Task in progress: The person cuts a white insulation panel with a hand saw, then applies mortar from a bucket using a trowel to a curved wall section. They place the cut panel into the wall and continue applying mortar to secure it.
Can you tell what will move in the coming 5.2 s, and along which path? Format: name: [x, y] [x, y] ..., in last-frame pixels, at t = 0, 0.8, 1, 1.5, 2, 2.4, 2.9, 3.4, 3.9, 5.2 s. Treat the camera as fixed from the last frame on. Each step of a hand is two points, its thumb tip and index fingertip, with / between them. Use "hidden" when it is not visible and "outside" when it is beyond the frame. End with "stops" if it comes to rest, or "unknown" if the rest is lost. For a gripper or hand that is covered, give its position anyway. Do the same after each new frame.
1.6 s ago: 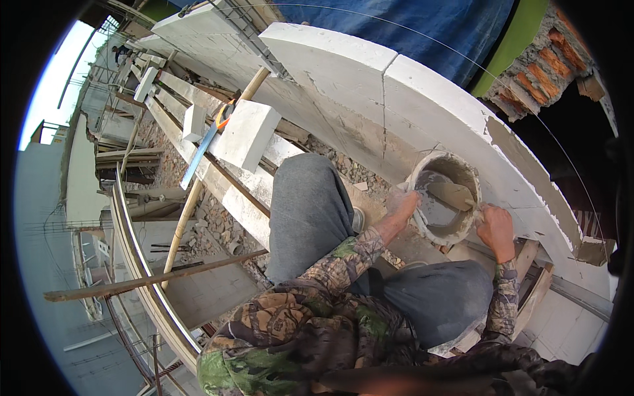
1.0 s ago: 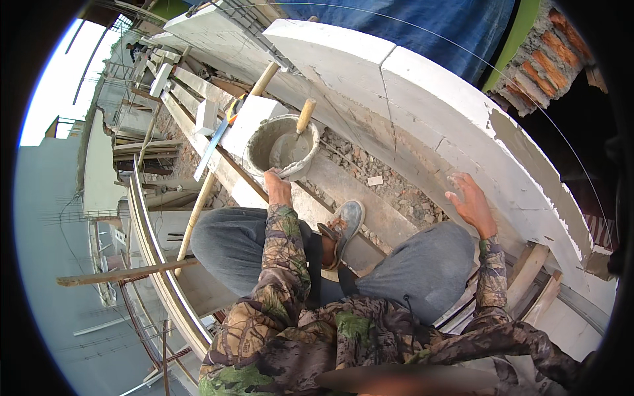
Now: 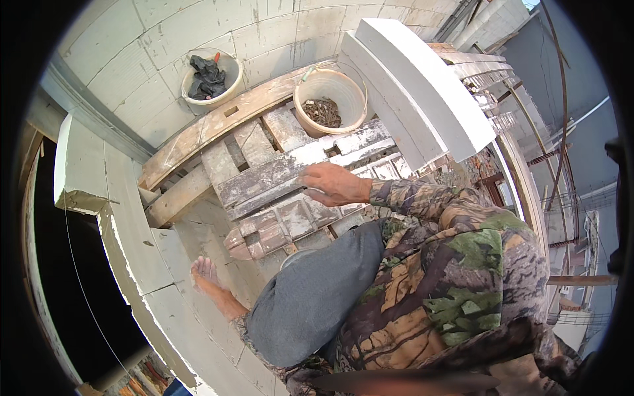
large white rectangular block: [428, 84] [427, 99] [430, 103] [398, 120] [380, 136] [360, 148] [340, 161] [208, 259] [165, 335] [149, 344]
left hand: [192, 269]/[197, 263] [225, 243]/[229, 240] [238, 225]/[241, 223] [286, 184]/[293, 174] [307, 178]/[306, 166] [300, 187]/[300, 174] [288, 195]/[294, 179] [224, 345]/[210, 327] outside outside
right hand: [316, 192]/[306, 182] [466, 135]/[473, 141] [466, 142]/[455, 146] [375, 163]/[368, 160] [425, 145]/[431, 143] [449, 114]/[451, 118] [419, 118]/[403, 116] [238, 171]/[227, 169] [161, 271]/[159, 274] [50, 251]/[52, 239]

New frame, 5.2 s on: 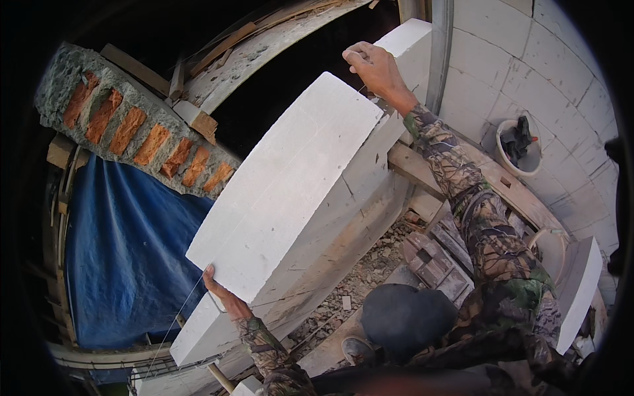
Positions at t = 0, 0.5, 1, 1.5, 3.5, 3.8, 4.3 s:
large white rectangular block: [287, 186] [290, 187] [298, 163] [315, 168] [307, 149] [306, 151] [308, 163]
left hand: [212, 269]/[217, 252] [215, 270]/[219, 256] [230, 253]/[221, 231] [246, 251]/[242, 235] [228, 240]/[235, 223] [228, 241]/[236, 223] [230, 247]/[238, 226]
right hand: [343, 62]/[348, 59] [318, 73]/[321, 82] [345, 57]/[337, 53] [354, 65]/[353, 63] [446, 233]/[447, 226] [400, 144]/[395, 123] [373, 99]/[322, 82]

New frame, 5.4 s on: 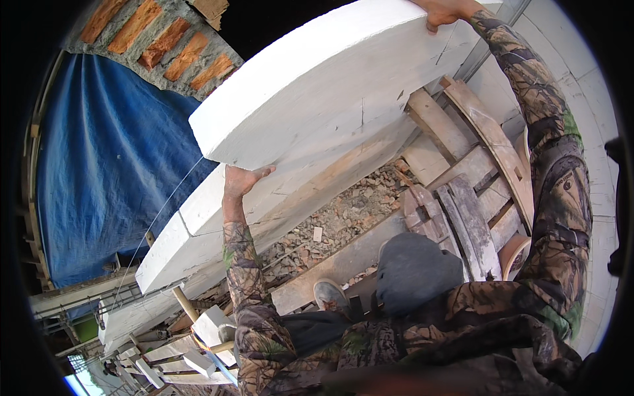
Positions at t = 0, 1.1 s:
left hand: [273, 171]/[255, 149] [276, 160]/[239, 127]

